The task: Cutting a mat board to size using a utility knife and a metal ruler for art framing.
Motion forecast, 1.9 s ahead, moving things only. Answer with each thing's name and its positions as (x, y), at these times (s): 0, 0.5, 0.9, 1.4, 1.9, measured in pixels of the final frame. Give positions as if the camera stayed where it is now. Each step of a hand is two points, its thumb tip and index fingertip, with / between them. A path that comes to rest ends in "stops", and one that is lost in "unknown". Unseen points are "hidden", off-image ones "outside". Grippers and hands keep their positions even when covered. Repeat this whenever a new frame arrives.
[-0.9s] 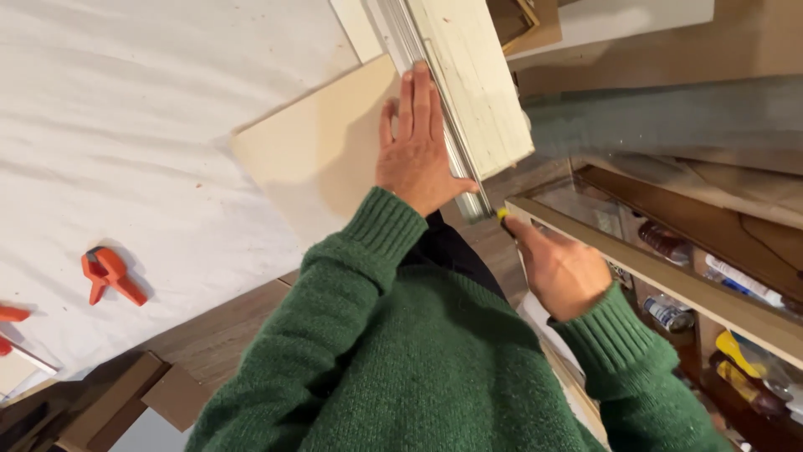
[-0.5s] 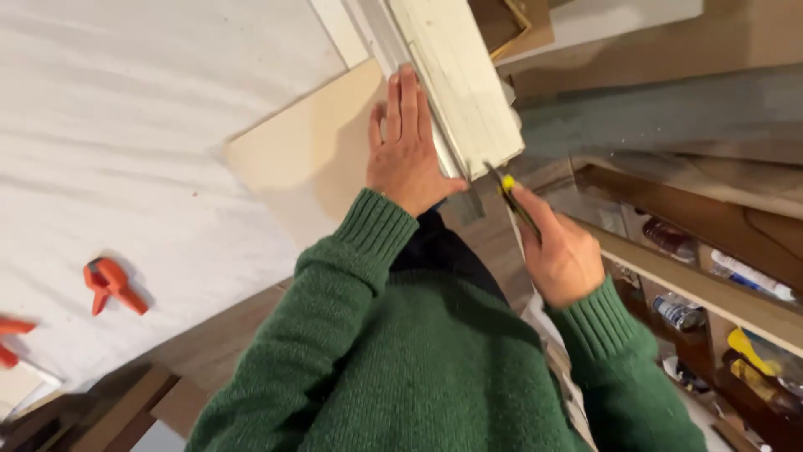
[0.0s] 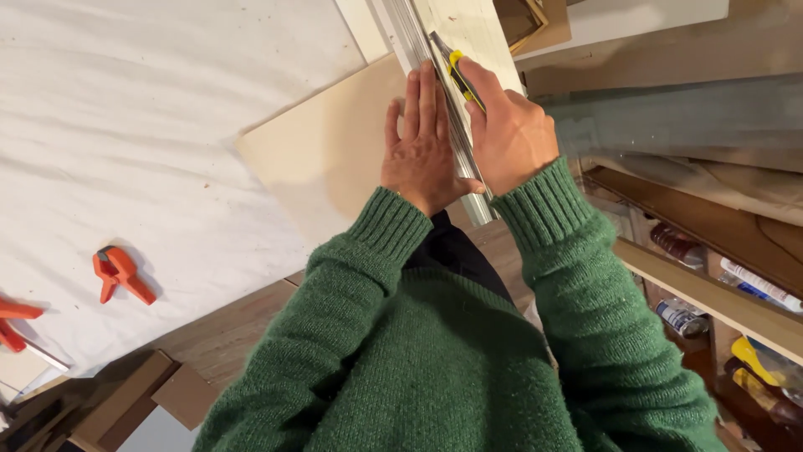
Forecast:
yellow and black utility knife: (460, 74) (468, 117) (500, 193) (558, 230) (538, 186)
left hand: (486, 191)/(431, 78) (489, 183)/(436, 77) (486, 187)/(430, 81) (484, 194)/(427, 82) (410, 162)/(347, 104)
right hand: (470, 105)/(467, 58) (481, 148)/(473, 109) (511, 221)/(505, 184) (554, 251)/(561, 217) (518, 212)/(537, 212)

